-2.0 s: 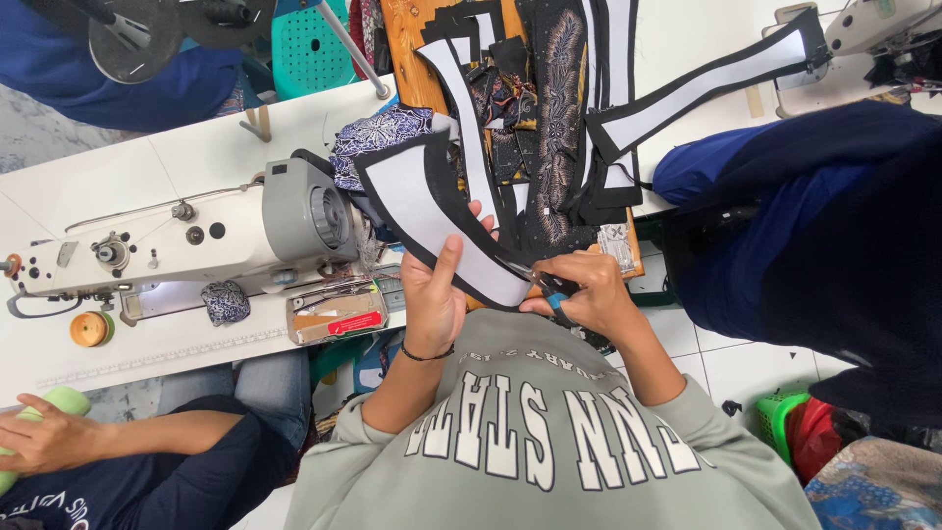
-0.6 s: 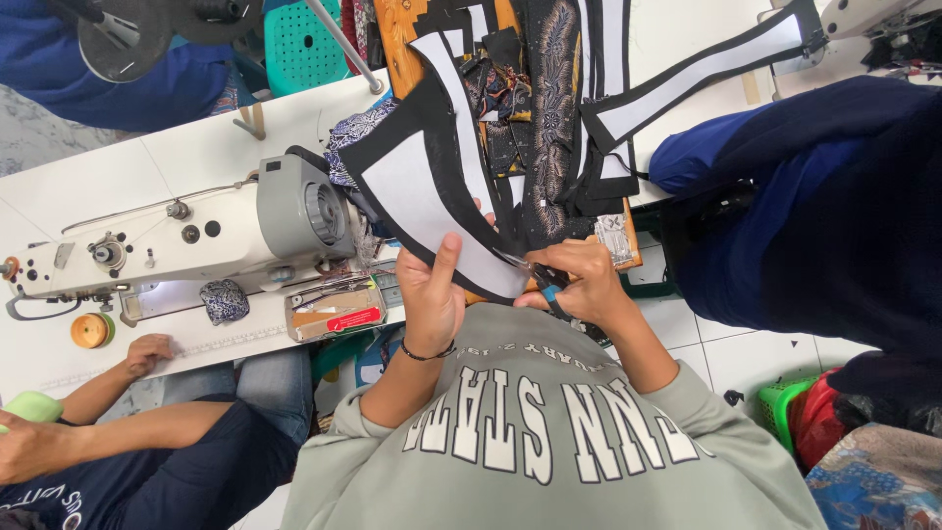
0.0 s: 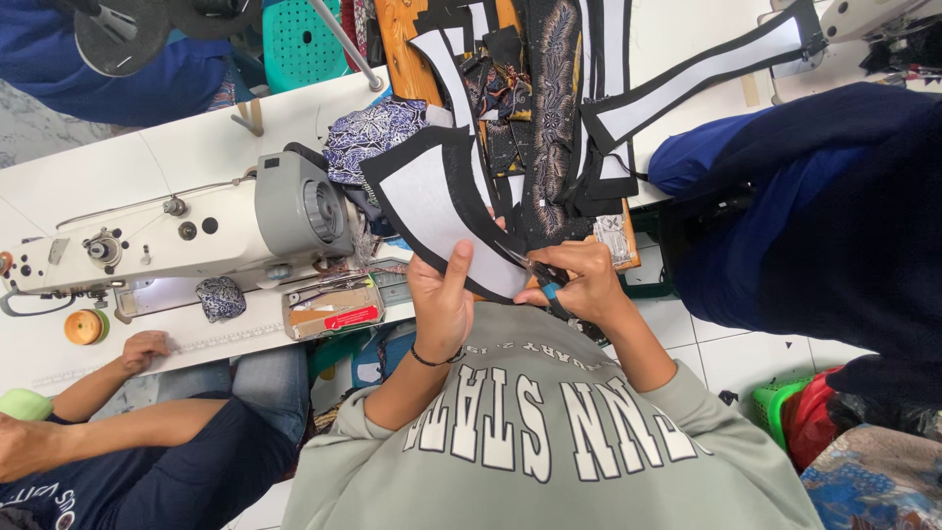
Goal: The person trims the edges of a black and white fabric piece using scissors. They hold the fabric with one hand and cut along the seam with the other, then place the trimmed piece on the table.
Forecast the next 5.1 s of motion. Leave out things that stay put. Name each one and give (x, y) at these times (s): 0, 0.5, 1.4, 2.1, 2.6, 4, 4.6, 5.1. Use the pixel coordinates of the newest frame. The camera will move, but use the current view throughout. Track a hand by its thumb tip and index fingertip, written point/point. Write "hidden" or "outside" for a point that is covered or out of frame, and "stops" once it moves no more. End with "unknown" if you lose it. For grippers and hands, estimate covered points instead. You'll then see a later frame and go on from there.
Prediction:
black and white fabric collar piece: (442, 221) (450, 221) (454, 209) (473, 202) (477, 211) (481, 222) (485, 225) (489, 225)
left hand: (466, 244)/(466, 220) (476, 248)/(483, 226) (470, 241)/(473, 218) (476, 220)/(481, 195) (484, 230)/(490, 208) (474, 228)/(472, 203) (478, 233)/(473, 204) (483, 237)/(479, 212)

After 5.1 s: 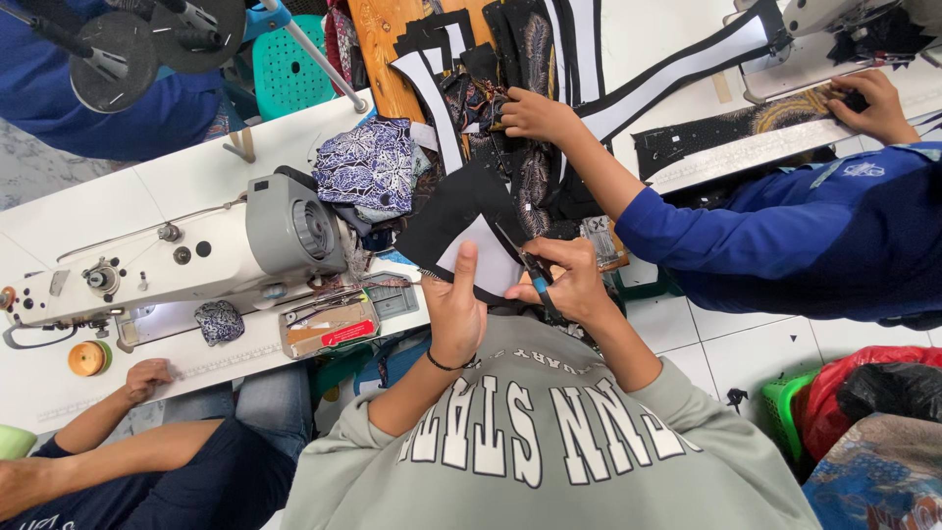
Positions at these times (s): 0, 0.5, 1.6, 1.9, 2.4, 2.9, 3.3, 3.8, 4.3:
black and white fabric collar piece: (471, 238) (484, 242) (495, 243) (498, 241) (499, 244) (497, 247) (480, 252) (480, 270) (482, 270)
scissors with blue and black handles: (531, 269) (534, 264) (540, 256) (543, 254) (548, 250) (549, 247) (556, 259) (553, 280) (555, 279)
left hand: (466, 250)/(461, 226) (484, 256)/(479, 231) (500, 255)/(503, 241) (504, 254)/(507, 240) (509, 257)/(516, 248) (508, 258)/(515, 250) (483, 259)/(497, 243) (480, 275)/(488, 260) (483, 278)/(491, 265)
right hand: (504, 294)/(524, 261) (507, 293)/(525, 253) (511, 279)/(527, 249) (511, 275)/(533, 250) (515, 269)/(534, 246) (520, 266)/(534, 243) (534, 291)/(535, 259) (541, 318)/(542, 285) (542, 320)/(544, 285)

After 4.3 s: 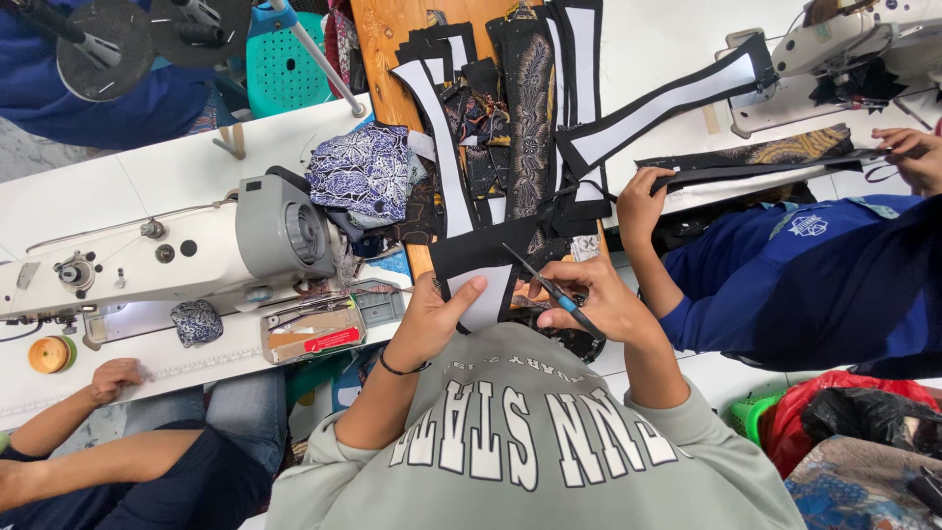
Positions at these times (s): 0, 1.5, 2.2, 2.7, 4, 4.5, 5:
black and white fabric collar piece: (480, 275) (481, 286) (483, 221) (542, 223) (492, 202) stops
scissors with blue and black handles: (551, 287) (546, 283) (647, 197) (625, 243) (545, 277) stops
left hand: (480, 283)/(488, 271) (486, 287)/(495, 274) (398, 296)/(426, 304) (515, 226)/(539, 217) (457, 219)/(494, 209) (462, 223)/(502, 220) (463, 224)/(505, 219)
right hand: (537, 327)/(539, 293) (527, 313)/(537, 287) (595, 210)/(611, 174) (565, 249)/(590, 224) (512, 293)/(521, 263) stops

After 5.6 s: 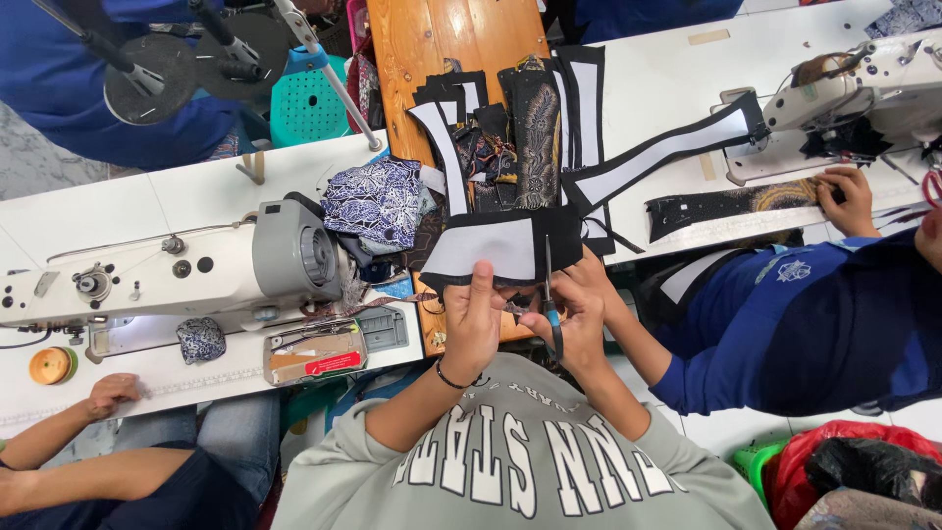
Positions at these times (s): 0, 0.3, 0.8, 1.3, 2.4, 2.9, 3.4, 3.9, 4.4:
black and white fabric collar piece: (495, 250) (488, 251) (480, 257) (486, 266) (482, 269) (414, 248) (358, 181) (386, 191) (430, 215)
scissors with blue and black handles: (551, 302) (543, 299) (541, 296) (543, 295) (564, 274) (536, 291) (549, 297) stops
left hand: (478, 265)/(514, 260) (473, 269)/(506, 264) (475, 276)/(500, 282) (483, 285)/(498, 275) (477, 280)/(490, 246) (362, 197)/(356, 146) (250, 71)/(268, 22) (249, 46)/(282, 7) (393, 129)/(399, 97)
right hand: (516, 316)/(529, 293) (509, 314)/(522, 292) (513, 308)/(521, 283) (513, 308)/(530, 288) (518, 286)/(537, 252) (499, 306)/(513, 273) (512, 314)/(523, 283) (517, 320)/(527, 290) (512, 320)/(518, 291)

